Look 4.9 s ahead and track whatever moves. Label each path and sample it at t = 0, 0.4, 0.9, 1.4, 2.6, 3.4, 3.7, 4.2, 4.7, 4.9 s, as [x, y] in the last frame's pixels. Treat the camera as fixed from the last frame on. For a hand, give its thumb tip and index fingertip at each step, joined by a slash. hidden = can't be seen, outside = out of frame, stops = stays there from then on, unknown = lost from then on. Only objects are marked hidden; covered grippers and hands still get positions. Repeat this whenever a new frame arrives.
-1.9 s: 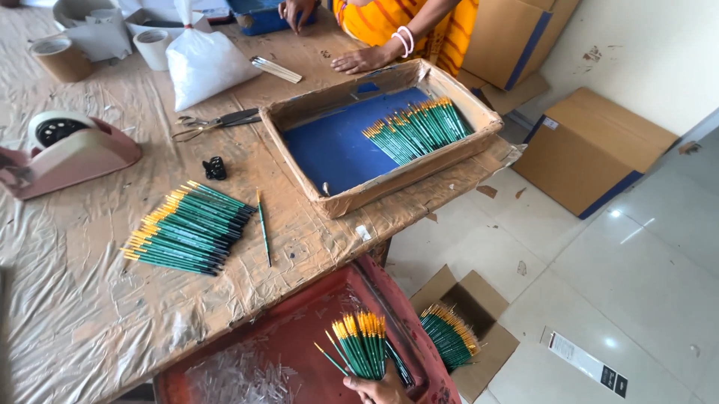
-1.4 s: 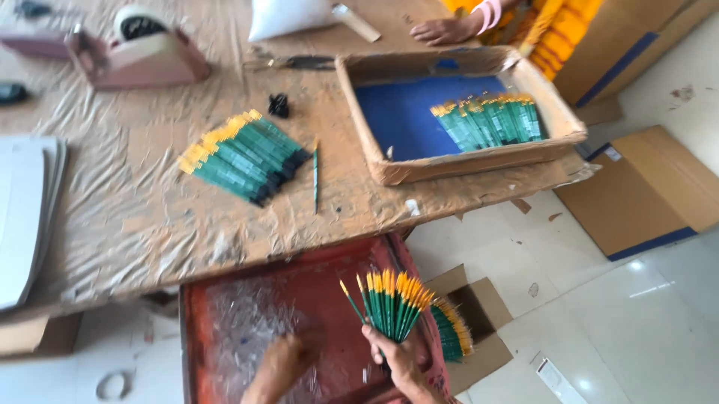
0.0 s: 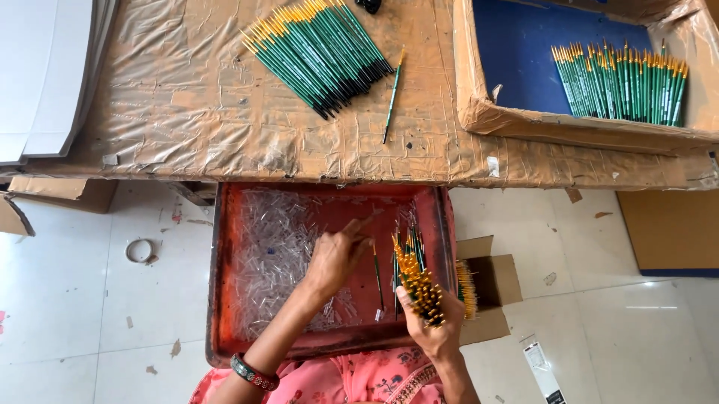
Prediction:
bunch of green paintbrushes with orange tips: [420, 292] [446, 286] [427, 284] [444, 277] [439, 275] [392, 293] [428, 259] [380, 270] [407, 254] [424, 251]
left hand: [372, 239]/[372, 223] [378, 232]/[392, 230] [381, 237]/[386, 232] [384, 252]/[386, 244] [379, 247]/[390, 240] [371, 249]/[364, 251] [328, 275]/[324, 275] [327, 282]/[338, 266] [334, 259]/[337, 254] [353, 274]/[355, 271]
right hand: [403, 289]/[408, 283] [406, 300]/[407, 287] [396, 294]/[401, 286] [410, 292]/[412, 284] [407, 292]/[407, 284] [396, 294]/[403, 296] [411, 270]/[422, 274] [363, 295]/[363, 296] [385, 271]/[382, 276] [397, 262]/[395, 264]

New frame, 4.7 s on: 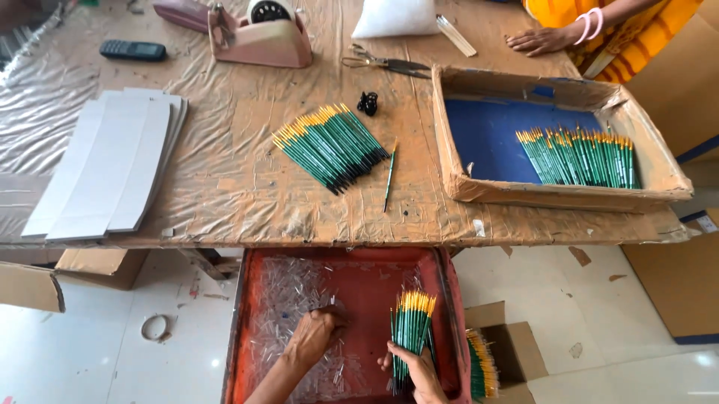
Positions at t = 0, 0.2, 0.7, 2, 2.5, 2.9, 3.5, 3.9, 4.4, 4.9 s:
bunch of green paintbrushes with orange tips: [412, 324] [428, 321] [463, 329] [448, 334] [449, 346] [434, 324] [420, 325] [419, 328] [461, 318] [452, 338]
left hand: [342, 331]/[346, 325] [361, 347]/[363, 344] [375, 326]/[375, 317] [388, 311]/[393, 305] [392, 302]/[397, 304] [386, 321]/[383, 311] [342, 290]/[330, 282] [350, 283]/[352, 284] [341, 296]/[340, 292] [385, 296]/[392, 290]
right hand: [392, 342]/[390, 348] [403, 332]/[401, 335] [419, 345]/[418, 339] [417, 352]/[419, 345] [408, 360]/[408, 354] [407, 338]/[411, 341] [397, 341]/[397, 351] [395, 342]/[398, 346] [425, 327]/[425, 319] [414, 351]/[415, 345]

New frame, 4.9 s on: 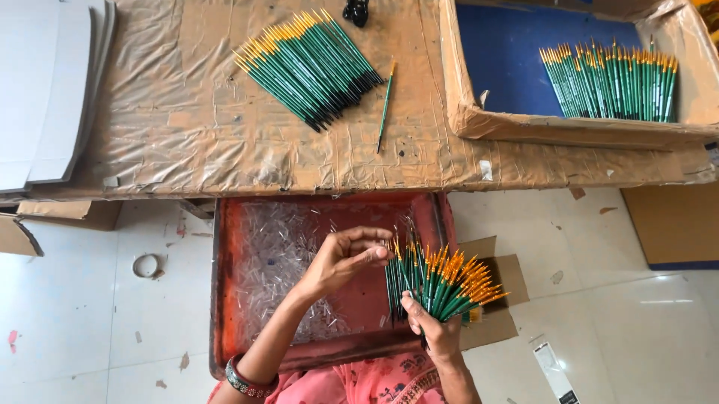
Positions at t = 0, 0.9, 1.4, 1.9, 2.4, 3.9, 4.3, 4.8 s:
bunch of green paintbrushes with orange tips: [451, 287] [424, 295] [448, 297] [407, 290] [435, 292] [444, 301] [405, 293] [438, 290]
left hand: [378, 249]/[387, 241] [370, 252]/[371, 238] [382, 248]/[397, 247] [380, 257]/[386, 247] [380, 259]/[388, 254] [375, 251]/[388, 248] [379, 258]/[383, 249] [383, 262]/[390, 256]
right hand: [409, 301]/[411, 295] [403, 298]/[411, 294] [407, 314]/[412, 304] [395, 298]/[404, 293] [403, 306]/[403, 299] [403, 317]/[405, 310] [396, 301]/[404, 297] [405, 301]/[403, 299]

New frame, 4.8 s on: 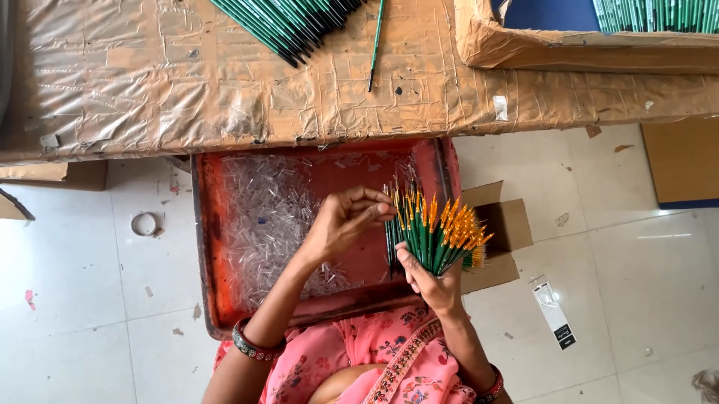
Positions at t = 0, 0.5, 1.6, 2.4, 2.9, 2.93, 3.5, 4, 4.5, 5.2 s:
bunch of green paintbrushes with orange tips: [440, 237] [441, 246] [394, 232] [443, 223] [449, 242] [449, 242] [417, 234] [444, 242] [403, 239] [445, 244]
left hand: [380, 208]/[387, 201] [389, 215]/[394, 215] [319, 208]/[317, 206] [344, 206]/[347, 197] [372, 194]/[387, 188] [371, 193]/[386, 187] [370, 209]/[366, 188] [365, 191]/[382, 185] [368, 200]/[365, 179] [372, 196]/[386, 191]
right hand: [404, 250]/[402, 247] [398, 258]/[402, 258] [373, 260]/[372, 261] [411, 238]/[408, 235] [403, 259]/[405, 257] [403, 259]/[405, 257] [396, 245]/[400, 238] [401, 262]/[406, 253] [388, 250]/[395, 246] [402, 262]/[407, 256]

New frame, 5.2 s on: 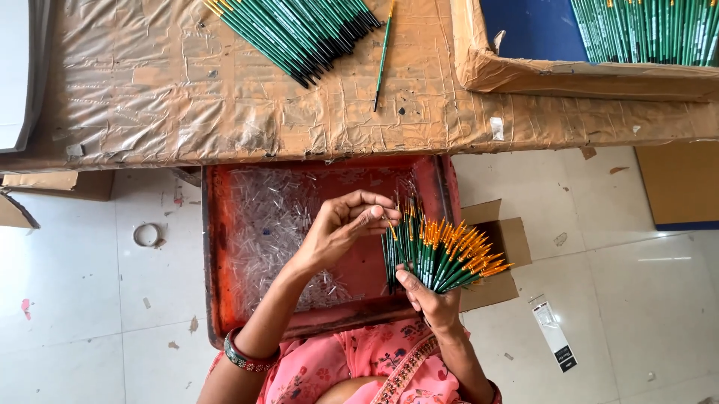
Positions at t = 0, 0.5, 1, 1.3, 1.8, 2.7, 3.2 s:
bunch of green paintbrushes with orange tips: [446, 257] [412, 253] [444, 248] [447, 258] [401, 256] [412, 240] [436, 235]
left hand: [375, 209]/[389, 204] [378, 214]/[378, 203] [379, 218]/[388, 212] [378, 213]/[391, 208] [353, 217]/[347, 219] [309, 226]/[311, 229] [316, 195]/[312, 191]
right hand: [404, 274]/[409, 268] [395, 263]/[400, 266] [408, 266]/[410, 260] [406, 276]/[412, 266] [409, 263]/[412, 264] [388, 261]/[386, 267] [407, 251]/[405, 252]

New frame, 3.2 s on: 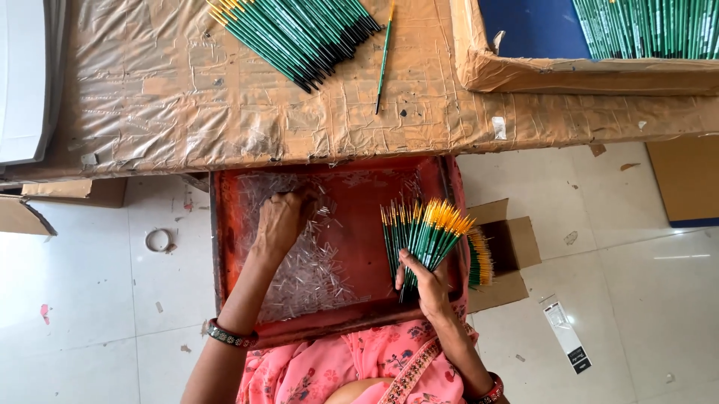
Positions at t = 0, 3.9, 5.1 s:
bunch of green paintbrushes with orange tips: [435, 236] [436, 236] [431, 253]
right hand: [406, 252]/[405, 253] [415, 249]/[411, 245] [417, 260]/[421, 254]

